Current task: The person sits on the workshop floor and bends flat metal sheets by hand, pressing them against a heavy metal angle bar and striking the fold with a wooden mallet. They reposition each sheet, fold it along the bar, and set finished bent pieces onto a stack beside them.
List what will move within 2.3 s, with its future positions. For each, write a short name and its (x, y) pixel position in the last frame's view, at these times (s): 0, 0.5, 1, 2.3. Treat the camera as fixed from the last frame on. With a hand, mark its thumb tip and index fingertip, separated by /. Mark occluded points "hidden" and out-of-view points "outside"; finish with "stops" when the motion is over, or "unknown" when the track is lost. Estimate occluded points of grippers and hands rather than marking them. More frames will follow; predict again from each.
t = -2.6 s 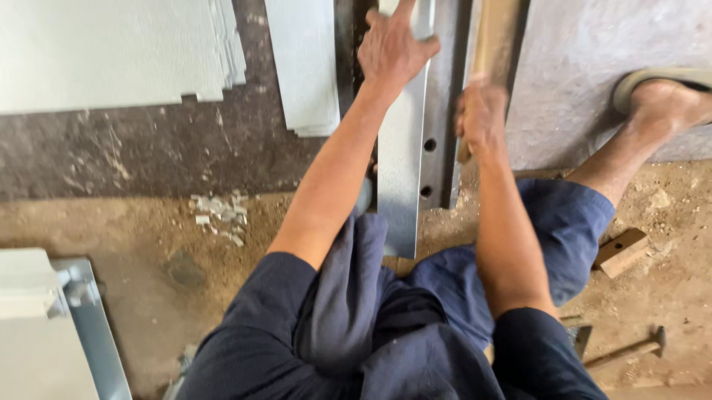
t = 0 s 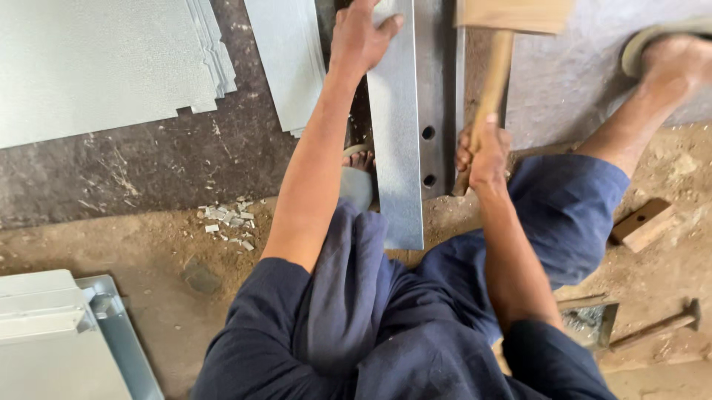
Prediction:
wooden mallet: (498, 61) (475, 46) (478, 38) (452, 99)
long galvanized metal strip: (395, 117) (395, 114) (396, 117) (322, 37)
left hand: (403, 14)/outside (402, 19)/outside (401, 14)/outside (313, 91)/(277, 50)
right hand: (490, 116)/(470, 133) (493, 83)/(472, 107) (495, 50)/(478, 81) (455, 152)/(442, 178)

